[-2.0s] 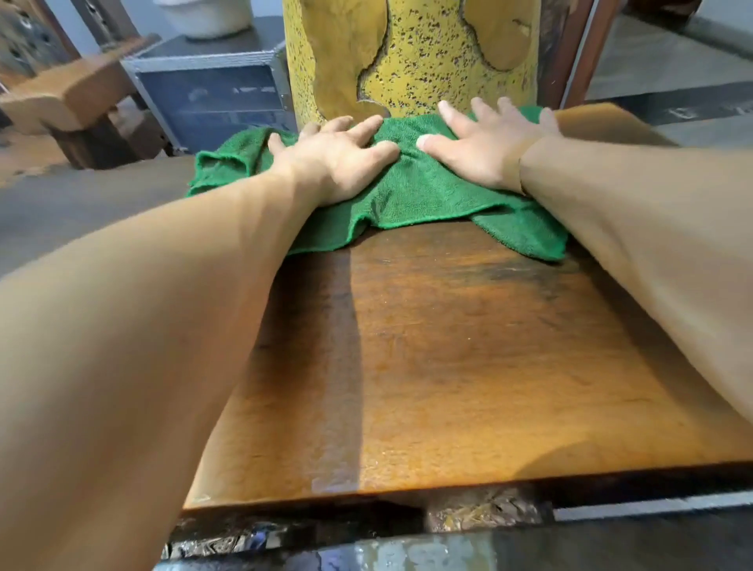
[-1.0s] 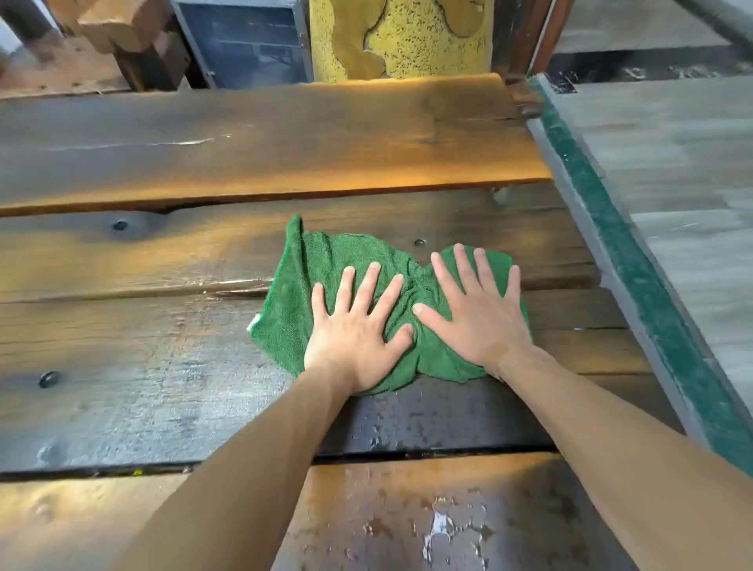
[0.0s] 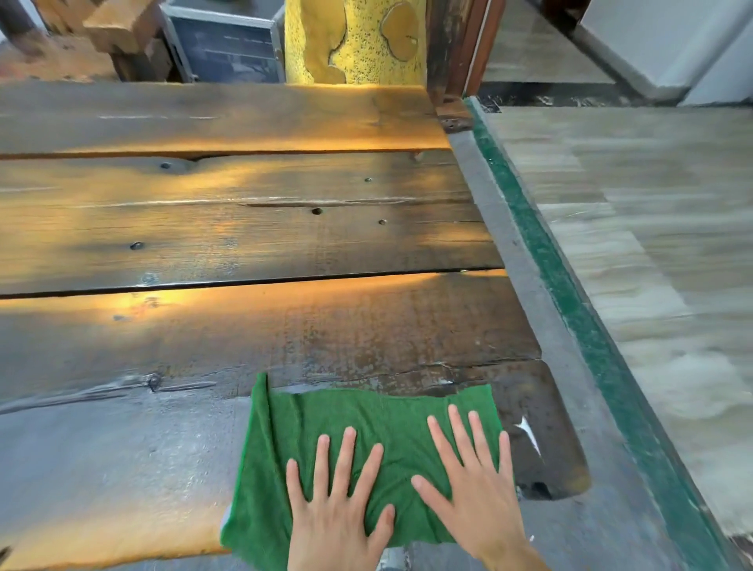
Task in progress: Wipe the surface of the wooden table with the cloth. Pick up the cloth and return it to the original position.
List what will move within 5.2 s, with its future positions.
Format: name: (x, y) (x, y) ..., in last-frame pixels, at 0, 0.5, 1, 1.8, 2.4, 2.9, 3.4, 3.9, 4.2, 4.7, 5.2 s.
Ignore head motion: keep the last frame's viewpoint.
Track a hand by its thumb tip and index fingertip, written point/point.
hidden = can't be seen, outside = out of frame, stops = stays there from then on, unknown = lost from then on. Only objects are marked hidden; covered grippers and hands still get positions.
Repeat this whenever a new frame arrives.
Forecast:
green cloth: (374, 467) (410, 437) (416, 295) (394, 167) (388, 107) (385, 135) (399, 197) (425, 314) (432, 401) (443, 439) (450, 442)
left hand: (387, 532)/(372, 464) (415, 468)/(404, 409) (422, 271)/(409, 252) (402, 133)/(396, 117) (394, 87)/(391, 81) (383, 121)/(377, 108) (397, 203)/(384, 182) (416, 323)/(402, 290) (424, 429)/(407, 381) (376, 413)/(371, 379) (318, 393)/(321, 391)
right hand: (416, 480)/(436, 427) (442, 442)/(463, 396) (443, 254)/(462, 228) (418, 123)/(431, 105) (414, 82)/(423, 83) (396, 117)/(406, 107) (409, 196)/(419, 176) (439, 315)/(449, 280) (456, 407)/(460, 357) (505, 391)/(504, 358) (546, 357)/(538, 359)

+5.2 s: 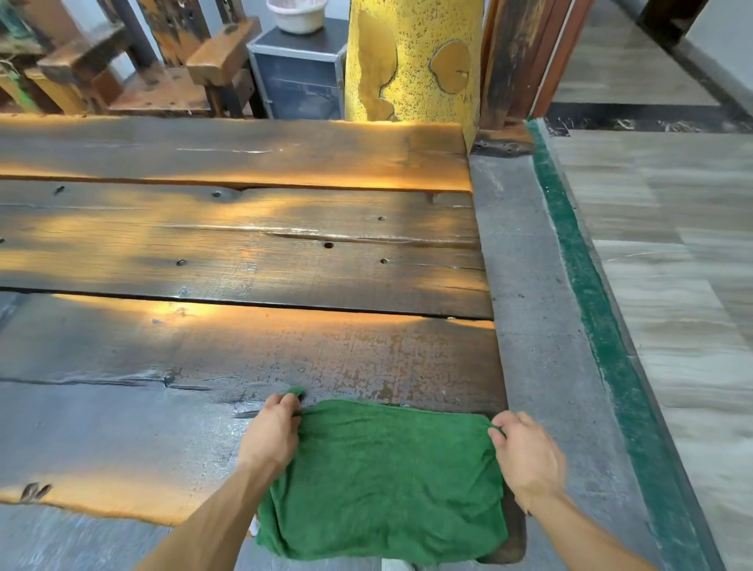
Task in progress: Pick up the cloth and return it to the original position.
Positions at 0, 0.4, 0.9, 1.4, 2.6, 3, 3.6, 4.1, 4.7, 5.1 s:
green cloth: (388, 480) (327, 417) outside outside outside outside outside hidden hidden outside
left hand: (287, 412)/(290, 410) (162, 397)/(174, 384) outside unknown
right hand: (499, 419)/(494, 418) (476, 312)/(471, 312) outside/(279, 9) outside outside outside outside outside outside outside

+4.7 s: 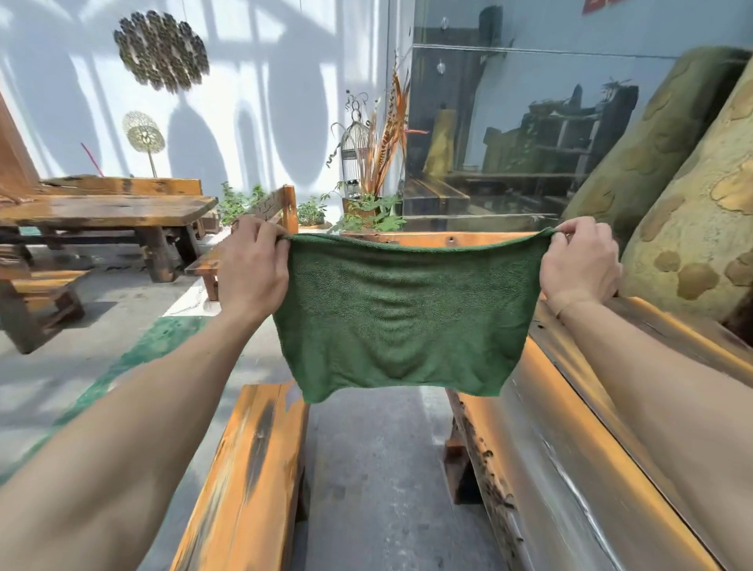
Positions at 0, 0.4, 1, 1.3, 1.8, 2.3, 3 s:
green cloth: (406, 316) (380, 252) (375, 226) (374, 227) (375, 233) (378, 256) (374, 279)
left hand: (281, 239)/(276, 237) (306, 204)/(302, 204) (326, 201)/(323, 203) (333, 207)/(331, 209) (342, 221)/(341, 224) (346, 252)/(345, 255) (350, 272)/(349, 274)
right hand: (567, 231)/(561, 228) (482, 211)/(484, 211) (436, 198)/(436, 200) (426, 203)/(427, 204) (417, 220)/(418, 222) (412, 252)/(413, 253) (406, 272)/(407, 273)

